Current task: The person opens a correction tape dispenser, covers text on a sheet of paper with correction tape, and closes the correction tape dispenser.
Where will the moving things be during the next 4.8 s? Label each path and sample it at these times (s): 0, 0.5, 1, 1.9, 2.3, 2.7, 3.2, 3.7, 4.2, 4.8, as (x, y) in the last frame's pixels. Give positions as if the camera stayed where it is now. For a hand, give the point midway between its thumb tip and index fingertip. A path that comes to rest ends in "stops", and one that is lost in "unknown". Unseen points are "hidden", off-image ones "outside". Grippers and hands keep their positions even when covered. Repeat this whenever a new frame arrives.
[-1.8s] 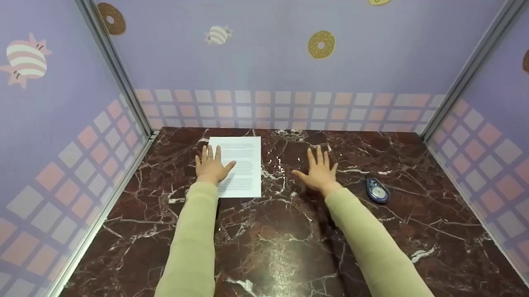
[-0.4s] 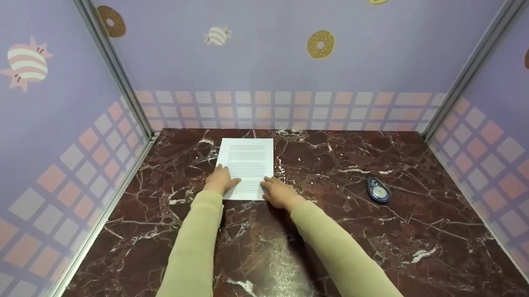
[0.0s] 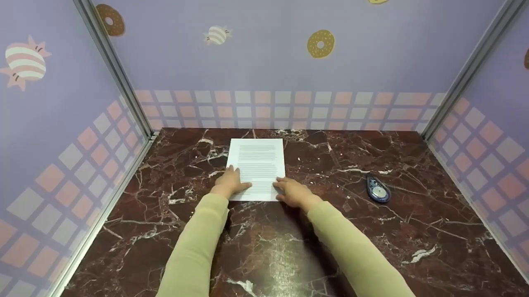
printed white paper sheet: (256, 168) (274, 172) (289, 176) (298, 185) stops
left hand: (242, 172) (259, 181) (272, 189) (278, 199) stops
right hand: (272, 187) (294, 191) (311, 198) (321, 211) (322, 214) (323, 214) (322, 213) (336, 185) (369, 175) (371, 179)

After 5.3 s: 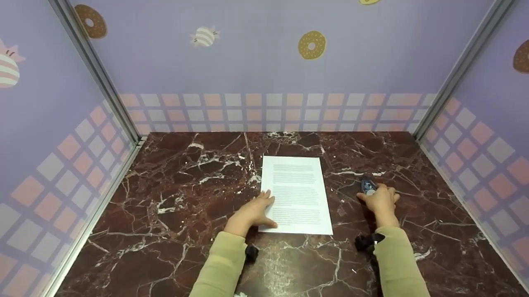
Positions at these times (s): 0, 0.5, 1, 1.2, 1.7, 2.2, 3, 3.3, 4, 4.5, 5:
blue correction tape dispenser: (369, 189) (365, 188) (353, 185) (348, 186) (336, 185) (320, 189) (308, 198) stops
small dark translucent dispenser cap: (365, 178) (359, 176) (344, 174) (340, 175) (322, 175) (304, 179) (291, 193) stops
left hand: (272, 208) (273, 209) (272, 203) (274, 197) (281, 190) (286, 185) (289, 187) stops
right hand: (365, 186) (362, 184) (349, 180) (344, 181) (330, 182) (315, 186) (301, 195) stops

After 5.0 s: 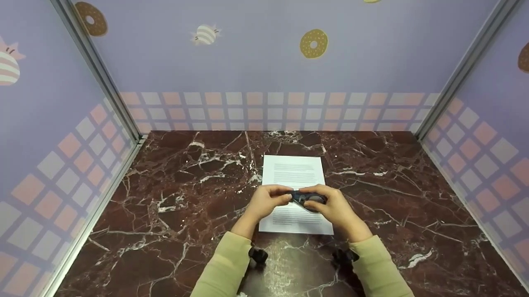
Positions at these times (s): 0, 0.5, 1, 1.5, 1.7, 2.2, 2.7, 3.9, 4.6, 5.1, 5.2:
blue correction tape dispenser: (310, 200) (310, 199) (322, 191) (320, 193) (320, 193) (317, 195) (314, 197) (313, 198) stops
small dark translucent dispenser cap: (289, 194) (289, 193) (271, 180) (254, 176) (250, 178) (245, 183) (241, 188) (238, 193) stops
left hand: (289, 190) (289, 190) (268, 177) (251, 173) (247, 174) (243, 181) (239, 184) (234, 186) (232, 185) (253, 180) (260, 185)
right hand: (299, 194) (299, 193) (313, 186) (312, 187) (312, 188) (309, 190) (306, 192) (305, 193) stops

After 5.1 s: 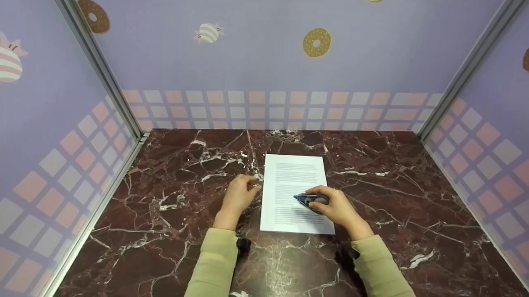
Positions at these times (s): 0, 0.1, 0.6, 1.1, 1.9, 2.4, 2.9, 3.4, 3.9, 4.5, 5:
blue correction tape dispenser: (312, 200) (312, 200) (311, 198) (307, 193) (297, 185) (292, 187) stops
left hand: (255, 179) (262, 184) (271, 198) (271, 202) (274, 204) stops
right hand: (304, 195) (304, 196) (302, 194) (298, 190) (289, 184) (284, 186) stops

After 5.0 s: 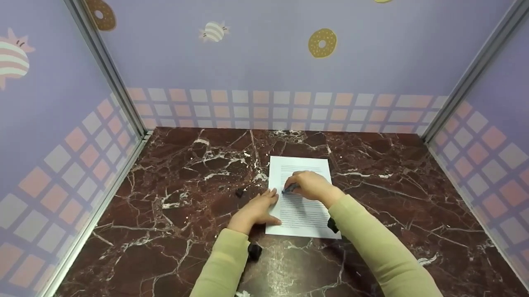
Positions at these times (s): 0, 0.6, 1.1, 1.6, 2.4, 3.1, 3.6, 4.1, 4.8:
blue correction tape dispenser: (292, 187) (293, 188) (293, 188) (294, 187) (296, 188) (298, 188) (299, 189) stops
right hand: (286, 187) (287, 187) (289, 187) (290, 187) (292, 187) (294, 187) (295, 187) stops

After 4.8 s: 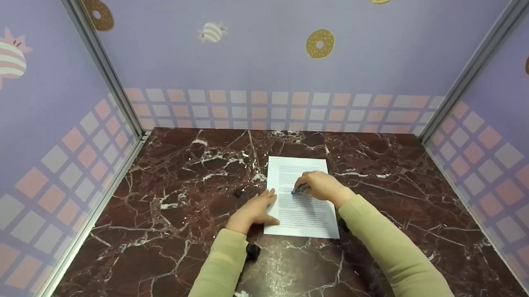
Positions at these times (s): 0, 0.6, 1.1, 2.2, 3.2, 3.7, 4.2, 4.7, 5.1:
blue correction tape dispenser: (301, 188) (304, 188) (305, 188) (309, 188) (312, 189) (314, 188) (315, 188) stops
right hand: (297, 187) (299, 188) (301, 187) (303, 188) (307, 188) (309, 188) (310, 188) stops

